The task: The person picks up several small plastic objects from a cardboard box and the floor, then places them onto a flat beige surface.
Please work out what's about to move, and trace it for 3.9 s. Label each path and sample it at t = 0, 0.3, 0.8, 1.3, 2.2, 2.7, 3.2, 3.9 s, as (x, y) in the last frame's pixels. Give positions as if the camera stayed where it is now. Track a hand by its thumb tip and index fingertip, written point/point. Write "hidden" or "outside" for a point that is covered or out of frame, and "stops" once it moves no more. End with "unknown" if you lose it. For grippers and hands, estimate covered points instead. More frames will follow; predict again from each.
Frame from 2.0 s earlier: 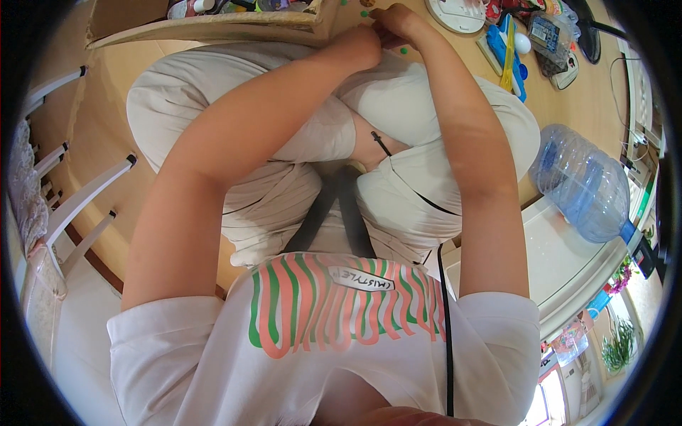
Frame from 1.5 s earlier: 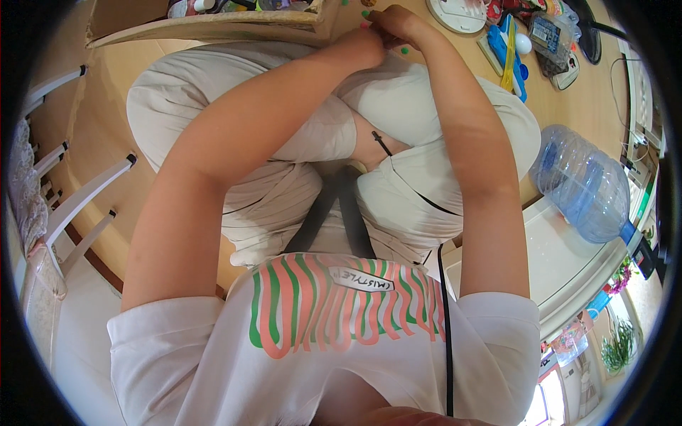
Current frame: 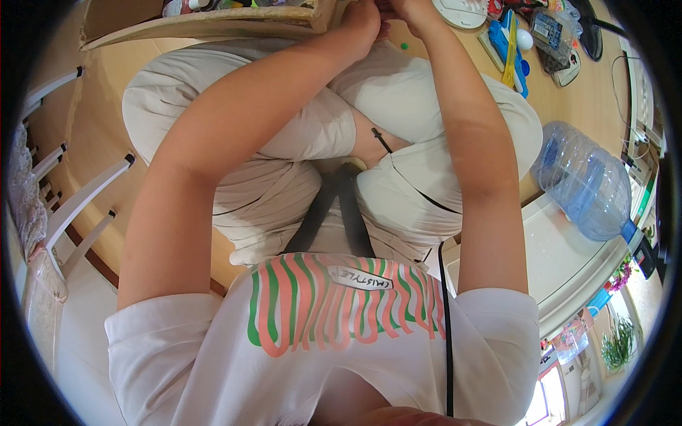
left hand: outside/(390, 15) outside/(387, 15) outside/(385, 14) outside/(387, 15) (383, 41)/(374, 44) (403, 45)/(395, 42) (389, 49)/(393, 51) (393, 37)/(387, 34)
right hand: outside outside outside outside (391, 37)/(400, 30) (369, 19)/(378, 27) (357, 25)/(369, 40) (364, 12)/(378, 24)

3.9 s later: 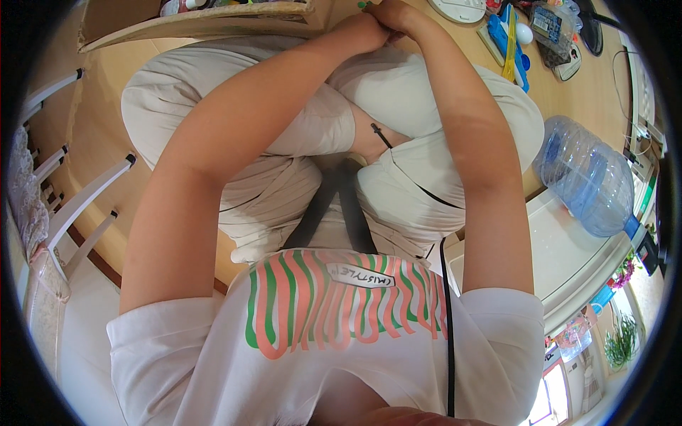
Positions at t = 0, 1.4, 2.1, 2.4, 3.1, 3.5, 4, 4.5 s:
shiny gold wrapped item: hidden hidden hidden hidden hidden hidden (433, 5) (406, 21)
left hand: (392, 33)/(386, 30) (403, 36)/(392, 30) (394, 32)/(385, 29) (389, 32)/(379, 30) (396, 35)/(392, 31) (404, 22)/(401, 30) outside outside/(446, 9)
right hand: (362, 9)/(378, 21) (361, 9)/(374, 16) (357, 12)/(371, 16) (357, 9)/(369, 16) (360, 10)/(371, 17) outside/(389, 5) outside outside

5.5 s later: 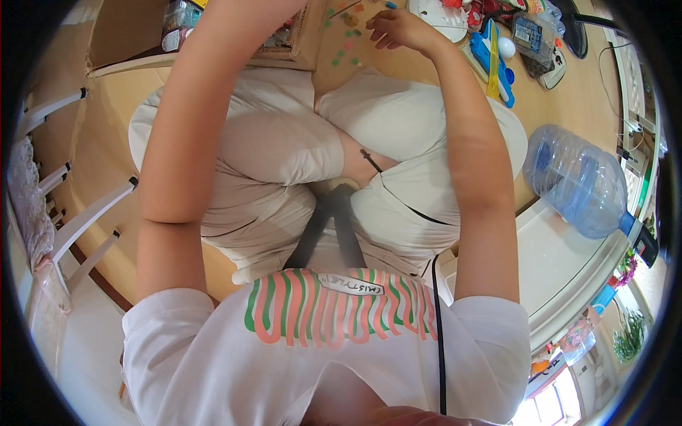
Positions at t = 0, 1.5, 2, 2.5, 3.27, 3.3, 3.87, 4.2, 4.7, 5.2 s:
left hand: outside (350, 33)/(356, 46) (347, 24)/(361, 41) (347, 25)/(364, 43) (360, 28)/(362, 40) (363, 31)/(362, 42) (367, 53)/(366, 49) (360, 49)/(359, 41) (365, 50)/(361, 44) (363, 50)/(371, 52)
right hand: (371, 22)/(367, 28) (363, 33)/(359, 48) (357, 34)/(351, 48) (363, 31)/(362, 54) (371, 14)/(366, 29) (371, 13)/(366, 26) (374, 22)/(375, 42) (371, 24)/(373, 45) (376, 22)/(373, 42) (368, 24)/(367, 46)

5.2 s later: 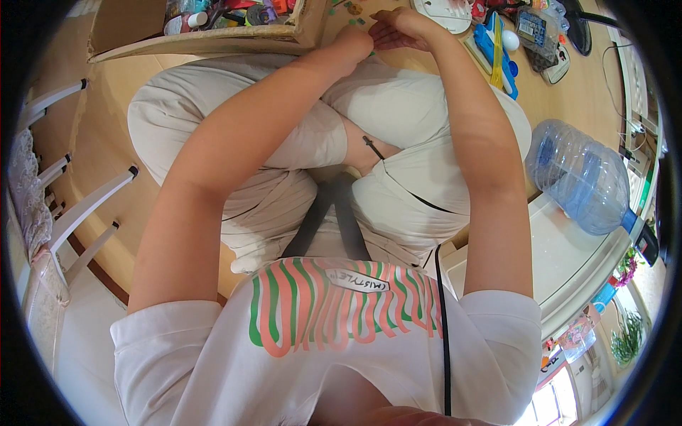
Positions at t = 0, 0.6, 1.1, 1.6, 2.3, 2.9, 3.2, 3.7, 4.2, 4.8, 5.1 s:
left hand: (365, 39)/(372, 41) (376, 45)/(370, 41) (369, 43)/(377, 39) (366, 33)/(373, 32) (373, 25)/(377, 32) (362, 50)/(358, 50) (359, 45)/(354, 48) (366, 31)/(366, 35) (355, 27)/(355, 32) (370, 29)/(369, 35) (375, 27)/(379, 34)
right hand: (370, 13)/(369, 35) (373, 23)/(365, 29) (365, 20)/(367, 41) (371, 15)/(367, 38) (376, 10)/(370, 34) (380, 18)/(381, 39) (365, 18)/(365, 38) (366, 18)/(363, 29) (368, 10)/(362, 19) (365, 17)/(359, 28) (368, 17)/(361, 28)

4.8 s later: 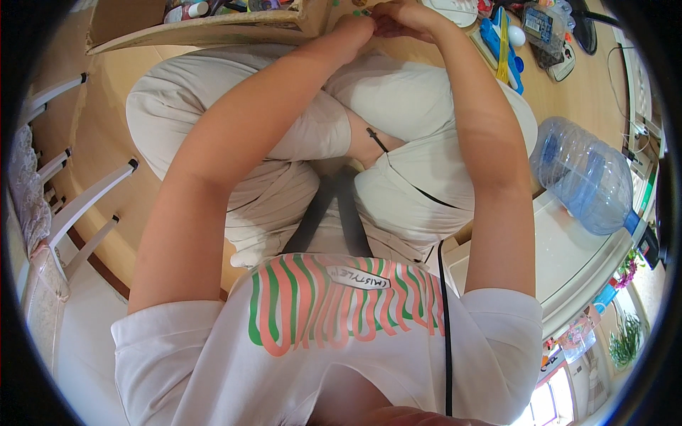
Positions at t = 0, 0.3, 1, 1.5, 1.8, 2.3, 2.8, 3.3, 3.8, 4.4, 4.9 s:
left hand: (375, 21)/(375, 27) (380, 19)/(384, 26) (385, 21)/(385, 28) (390, 22)/(387, 29) (389, 21)/(388, 29) (392, 26)/(390, 35) (392, 24)/(391, 34) (361, 8)/(367, 18) (353, 1)/(365, 0) (347, 2)/(369, 21) (347, 2)/(372, 16)
right hand: (371, 9)/(364, 20) (374, 10)/(366, 20) (378, 15)/(369, 18) (378, 11)/(369, 16) (378, 10)/(370, 16) (378, 9)/(371, 15) outside/(380, 3) outside (378, 6)/(380, 0) (386, 1)/(393, 4) (378, 11)/(372, 15)

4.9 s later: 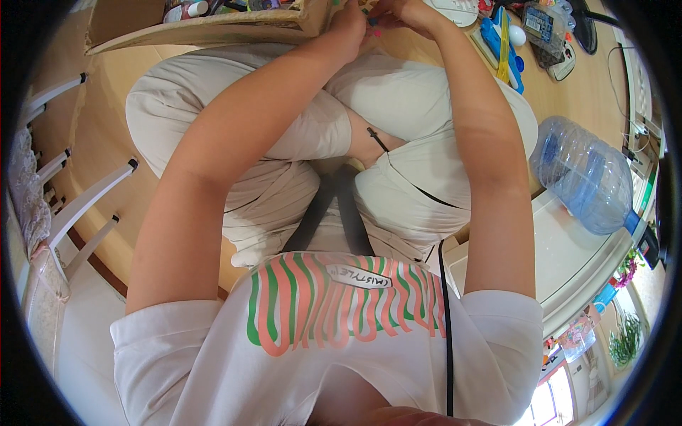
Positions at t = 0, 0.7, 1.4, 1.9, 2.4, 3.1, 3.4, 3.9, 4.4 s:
left hand: (346, 1)/(371, 14) (349, 1)/(372, 10) (354, 2)/(377, 19) (356, 4)/(374, 21) (358, 2)/(376, 19) (356, 3)/(373, 20) (359, 3)/(377, 21) (368, 3)/(381, 22) (365, 5)/(377, 22)
right hand: (377, 9)/(372, 13) (372, 10)/(362, 17) outside/(370, 4) (376, 0)/outside (371, 14)/(369, 5) (381, 8)/(385, 4) (382, 11)/(386, 4) (383, 10)/(384, 1) outside

